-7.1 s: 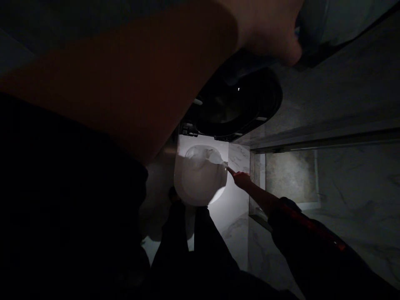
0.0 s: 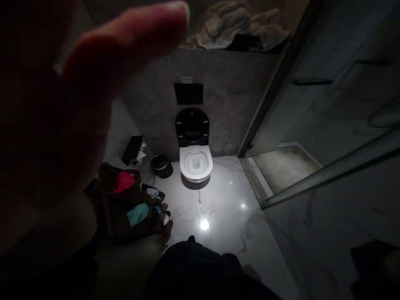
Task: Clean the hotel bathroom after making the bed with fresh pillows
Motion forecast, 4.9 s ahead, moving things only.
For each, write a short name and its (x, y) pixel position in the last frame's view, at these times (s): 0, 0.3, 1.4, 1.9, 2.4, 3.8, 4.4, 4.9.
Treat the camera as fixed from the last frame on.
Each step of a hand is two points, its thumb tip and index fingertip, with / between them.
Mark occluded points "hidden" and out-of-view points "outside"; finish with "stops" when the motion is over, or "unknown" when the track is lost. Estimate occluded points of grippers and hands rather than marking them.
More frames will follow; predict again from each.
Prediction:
pink cleaning cloth: (124, 181) (146, 170) (194, 148) (220, 165) (202, 168) (179, 163) (183, 159) (206, 176)

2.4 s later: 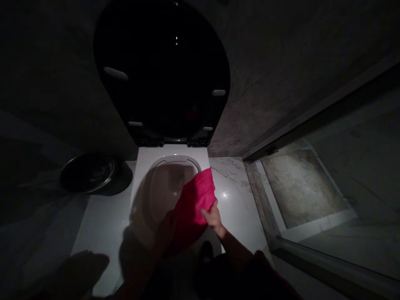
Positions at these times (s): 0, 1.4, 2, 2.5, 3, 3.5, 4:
pink cleaning cloth: (193, 208) (141, 177) (148, 173) (200, 230) (199, 232) (182, 146) (173, 150)
left hand: (178, 215)/(179, 214) (115, 184)/(116, 185) unknown

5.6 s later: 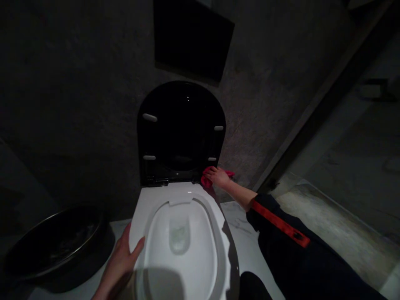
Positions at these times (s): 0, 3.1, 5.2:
pink cleaning cloth: (211, 178) (227, 127) (155, 190)
right hand: (212, 176)/(206, 174) (221, 136)/(217, 123) (154, 203)/(151, 192)

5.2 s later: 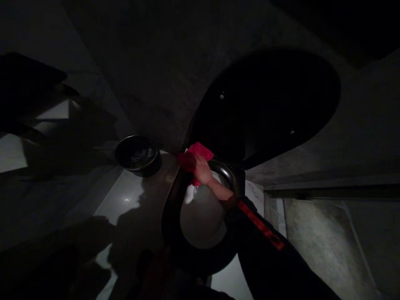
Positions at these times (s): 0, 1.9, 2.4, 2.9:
pink cleaning cloth: (196, 158) (220, 110) (250, 127) (263, 142)
right hand: (192, 170)/(192, 158) (200, 112)/(200, 100) (249, 132)/(243, 124) (264, 147)/(268, 137)

